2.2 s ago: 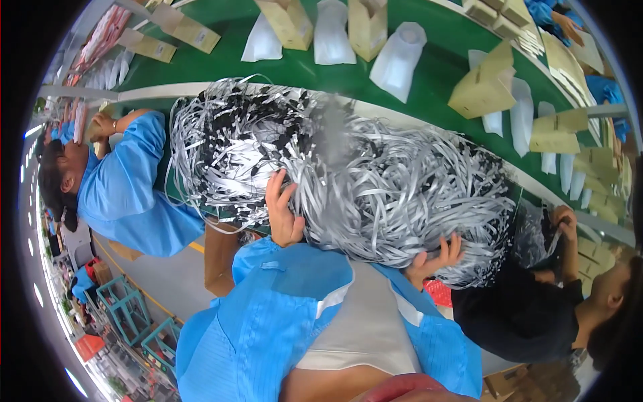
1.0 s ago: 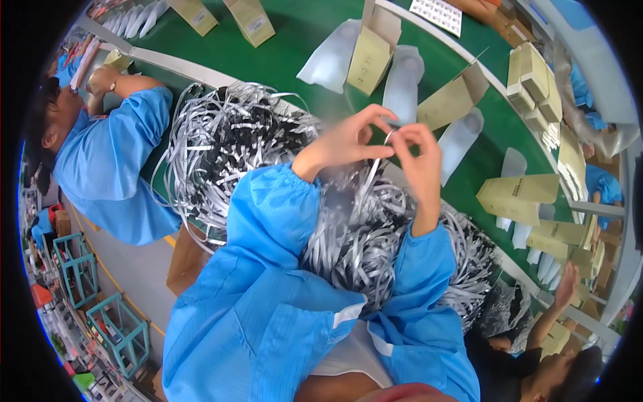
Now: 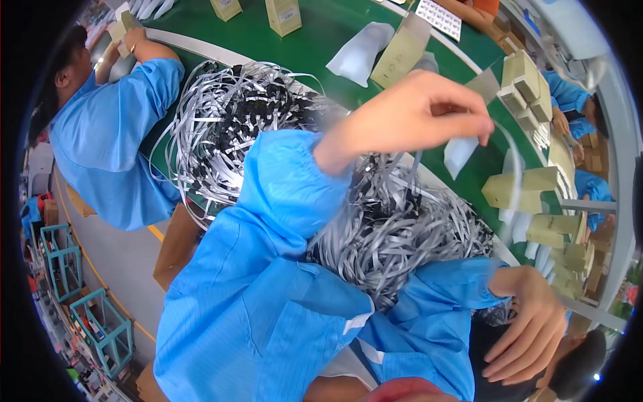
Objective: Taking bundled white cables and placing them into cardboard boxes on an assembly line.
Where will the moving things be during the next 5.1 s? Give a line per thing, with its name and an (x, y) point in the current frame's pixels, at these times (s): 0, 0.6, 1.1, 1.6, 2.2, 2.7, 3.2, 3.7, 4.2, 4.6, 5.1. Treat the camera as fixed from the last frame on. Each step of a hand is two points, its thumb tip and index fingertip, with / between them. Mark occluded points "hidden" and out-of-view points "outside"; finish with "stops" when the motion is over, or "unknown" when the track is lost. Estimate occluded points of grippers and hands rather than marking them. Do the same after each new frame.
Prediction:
silver-white cable with black ends: (512, 161) (483, 115) (479, 95) (474, 94) (435, 90) (463, 116) (478, 111) (411, 88) (422, 105) (526, 107) (505, 99)
left hand: (491, 141)/(479, 151) (464, 106)/(458, 105) (451, 59)/(459, 70) (433, 47)/(448, 42) (387, 30)/(380, 14) (477, 133)/(475, 129) (458, 126)/(438, 141) (399, 26)/(439, 41) (428, 39)/(457, 87) (425, 149)/(413, 135) (394, 171)/(398, 168)
right hand: (541, 367)/(533, 370) (462, 113)/(440, 106) (430, 157)/(411, 174) (478, 193)/(509, 133) (451, 113)/(442, 124) (500, 110)/(487, 109) (548, 128)/(532, 116) (424, 120)/(424, 111) (444, 108)/(444, 90) (547, 127)/(554, 121) (513, 105)/(510, 98)

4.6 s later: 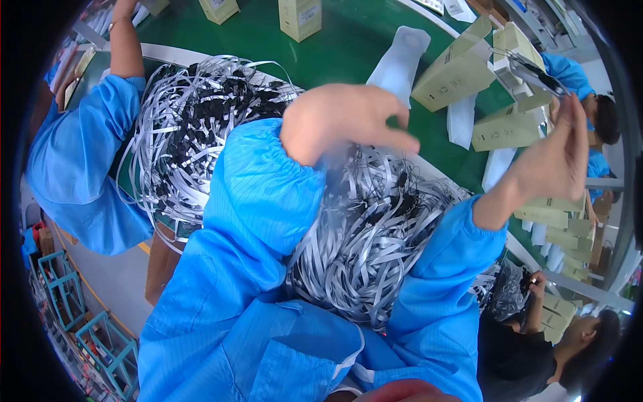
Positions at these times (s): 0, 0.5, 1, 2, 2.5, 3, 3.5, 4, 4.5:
silver-white cable with black ends: (537, 76) (505, 69) (512, 88) hidden hidden hidden hidden hidden hidden
silver-white cable with black ends: hidden (381, 181) (380, 177) (374, 168) (387, 187) (385, 177) (386, 196) (397, 194) (432, 92)
left hand: (415, 135)/(398, 118) (378, 165)/(384, 160) (371, 153)/(380, 142) (366, 145)/(368, 134) (381, 168)/(385, 158) (382, 160)/(383, 148) (384, 185)/(389, 176) (394, 180)/(399, 172) (451, 38)/(447, 35)
right hand: (564, 101)/(571, 93) (515, 76)/(509, 68) (520, 101)/(526, 96) (538, 111)/(535, 108) (537, 109)/(542, 97) (549, 97)/(551, 83) (529, 88)/(531, 75) (517, 81)/(512, 72) (406, 144)/(405, 148)

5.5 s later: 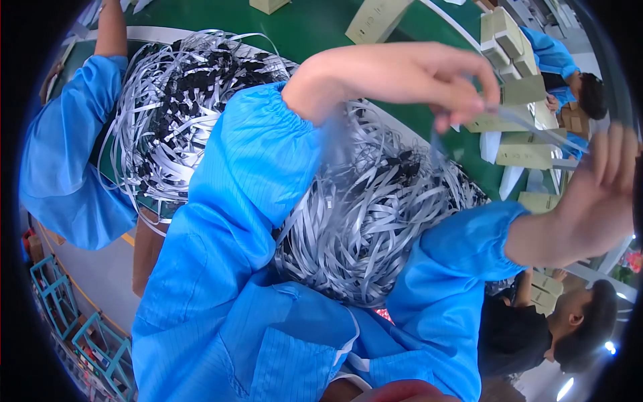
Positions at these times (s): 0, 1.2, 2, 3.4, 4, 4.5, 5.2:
silver-white cable with black ends: (527, 126) (479, 57) (495, 68) hidden hidden hidden hidden
silver-white cable with black ends: hidden hidden hidden (385, 140) (377, 132) (413, 93) (386, 63)
tan cardboard box: (378, 18) (417, 18) (450, 58) (477, 102) (478, 102) (508, 135) (508, 135)
left hand: (481, 117)/(476, 128) (429, 49)/(409, 11) (432, 79)/(439, 29) (376, 114)/(384, 101) (381, 115)/(383, 109) (412, 77)/(442, 67) unknown

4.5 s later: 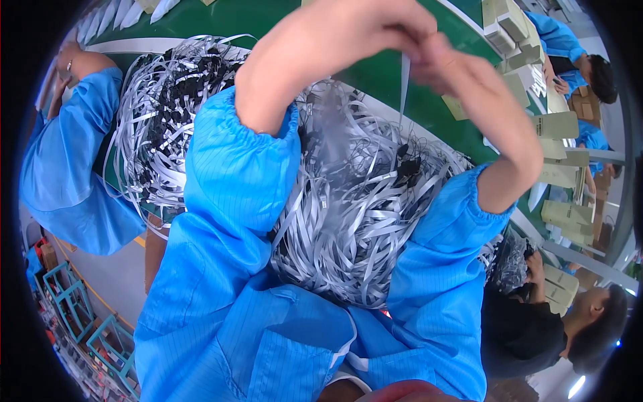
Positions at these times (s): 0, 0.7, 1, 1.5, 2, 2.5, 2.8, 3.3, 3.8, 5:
silver-white cable with black ends: (405, 80) (365, 49) (467, 34) (501, 114) (423, 40) (465, 54) (463, 52) (510, 67) hidden hidden
tan cardboard box: (502, 92) (502, 92) (502, 92) (502, 92) (502, 92) (502, 92) (502, 92) (502, 92) (502, 92) (563, 54)
tan cardboard box: outside outside outside outside outside outside outside (446, 17) outside (460, 6)
right hand: (421, 58)/(420, 51) (368, 109)/(364, 105) (565, 51)/(553, 42) (619, 124)/(600, 67) (398, 34)/(396, 42) (514, 17)/(494, 21) (505, 13)/(492, 24) (574, 62)/(541, 55) outside (549, 77)/(552, 65)

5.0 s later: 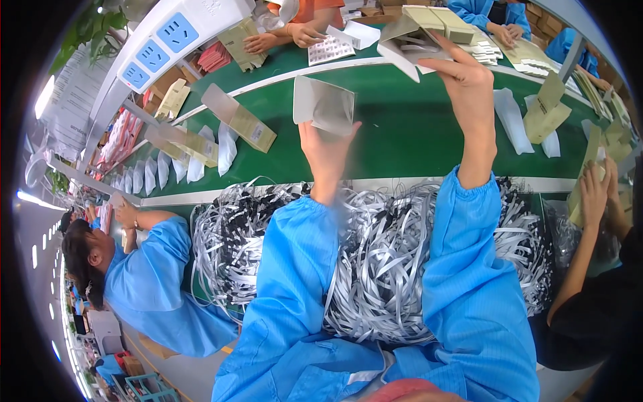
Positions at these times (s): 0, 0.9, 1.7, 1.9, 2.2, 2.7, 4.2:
silver-white cable with black ends: hidden (355, 107) (353, 92) hidden hidden hidden hidden
silver-white cable with black ends: hidden hidden hidden hidden hidden (354, 168) (414, 145)
tan cardboard box: (412, 42) (477, 108) (481, 124) stops
tan cardboard box: (325, 106) (350, 98) (362, 122) (362, 129) (381, 121) (435, 117) (418, 130)
left hand: (353, 123)/(321, 107) (374, 137)/(351, 116) (379, 142)/(353, 119) (379, 140)/(355, 119) (362, 167)/(356, 141) (337, 130)/(345, 127) (357, 188)/(365, 195)
right hand: (437, 65)/(427, 54) (485, 93)/(491, 82) (350, 105)/(353, 86) (349, 123)/(353, 109) (378, 106)/(385, 91) (443, 56)/(458, 54) unknown

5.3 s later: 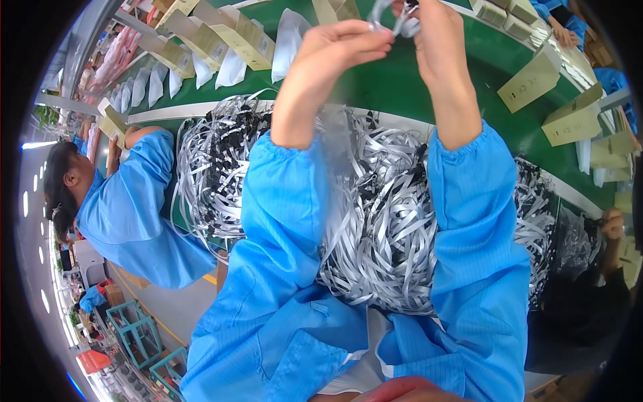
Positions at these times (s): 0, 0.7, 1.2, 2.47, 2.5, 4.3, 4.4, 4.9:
silver-white cable with black ends: (394, 20) (429, 30) hidden hidden hidden hidden hidden hidden
silver-white cable with black ends: hidden hidden hidden (387, 88) (384, 89) (558, 13) (449, 33) (353, 53)
tan cardboard box: (337, 10) (355, 28) (385, 37) (460, 68) stops
left hand: (375, 32)/(382, 30) (370, 36)/(330, 7) (399, 56)/(351, 3) (380, 93)/(392, 25) (379, 85)/(389, 15) (335, 25)/(368, 22) outside/(332, 15) (360, 9)/(383, 17)
right hand: outside/(392, 2) outside outside (501, 4)/outside (474, 14)/(477, 8) unknown

